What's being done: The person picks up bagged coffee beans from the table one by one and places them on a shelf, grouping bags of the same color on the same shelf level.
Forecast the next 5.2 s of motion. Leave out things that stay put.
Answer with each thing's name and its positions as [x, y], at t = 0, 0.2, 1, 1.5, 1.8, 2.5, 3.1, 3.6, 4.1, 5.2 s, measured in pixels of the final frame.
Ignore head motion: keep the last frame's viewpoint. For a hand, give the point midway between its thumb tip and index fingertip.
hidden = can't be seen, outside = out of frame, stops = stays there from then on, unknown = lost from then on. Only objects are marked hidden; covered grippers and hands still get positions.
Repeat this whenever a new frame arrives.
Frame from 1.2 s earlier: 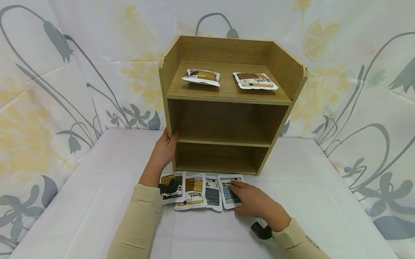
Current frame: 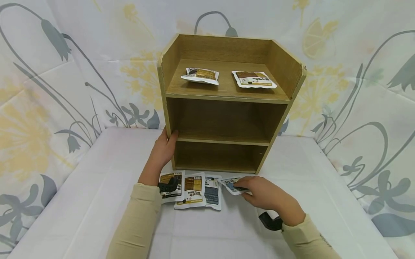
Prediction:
blue and white coffee bag: [235, 186] [235, 184] [233, 183] [227, 177] [222, 170] [213, 155] [211, 144] [208, 139] [207, 139] [202, 137]
right hand: [240, 190] [241, 187] [241, 178] [238, 172] [235, 168] [229, 155] [228, 145] [225, 142] [220, 142] [203, 144]

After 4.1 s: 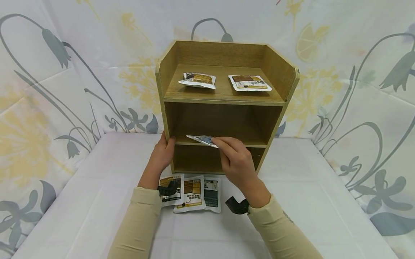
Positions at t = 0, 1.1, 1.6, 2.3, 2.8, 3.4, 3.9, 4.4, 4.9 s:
blue and white coffee bag: [204, 141] [200, 139] [200, 135] [199, 131] [197, 128] stops
right hand: [218, 144] [202, 147] [198, 143] [195, 140] [194, 137] [193, 134] [193, 134] [196, 139] [200, 145]

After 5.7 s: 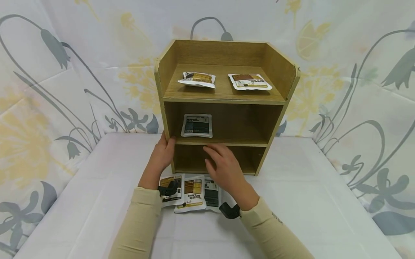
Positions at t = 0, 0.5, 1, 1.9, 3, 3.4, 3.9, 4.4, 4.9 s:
blue and white coffee bag: [211, 195] [211, 195] [211, 195] [211, 195] [210, 194] [215, 200] [220, 202] [225, 202] [227, 199]
right hand: [206, 153] [207, 163] [209, 172] [209, 196] [215, 202] [223, 206] [230, 206] [235, 200] [238, 194]

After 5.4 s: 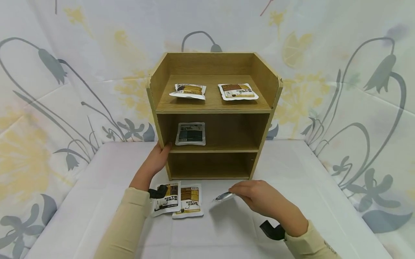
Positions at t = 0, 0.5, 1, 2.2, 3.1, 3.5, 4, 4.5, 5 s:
blue and white coffee bag: [223, 197] [226, 186] [228, 171] [236, 148] [238, 149] [236, 148] [234, 144] [233, 139] [233, 134]
right hand: [235, 193] [240, 182] [244, 169] [253, 150] [251, 152] [246, 154] [241, 151] [238, 146] [236, 142]

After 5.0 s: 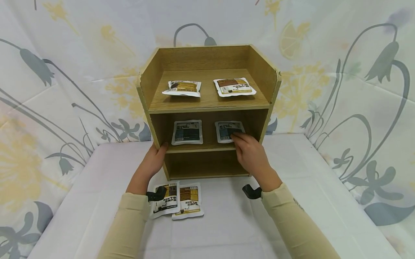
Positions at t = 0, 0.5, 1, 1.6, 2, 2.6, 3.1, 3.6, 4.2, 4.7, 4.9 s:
right hand: [234, 139] [234, 137] [235, 137] [233, 143] [231, 148] [222, 158] [213, 169] [202, 181] [195, 196] [192, 201] [190, 203]

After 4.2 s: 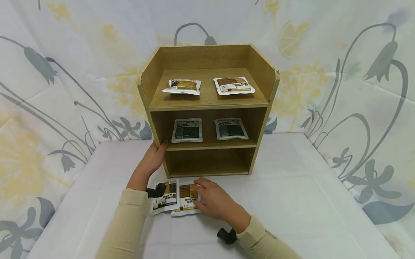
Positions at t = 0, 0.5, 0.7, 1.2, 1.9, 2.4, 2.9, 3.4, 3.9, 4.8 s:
brown and white coffee bag: [187, 199] [187, 199] [187, 199] [186, 198] [188, 198] [190, 200] [191, 202] [191, 199] [190, 196] [187, 184]
right hand: [194, 193] [192, 198] [190, 201] [186, 204] [188, 202] [194, 200] [196, 200] [198, 197] [198, 193] [195, 179]

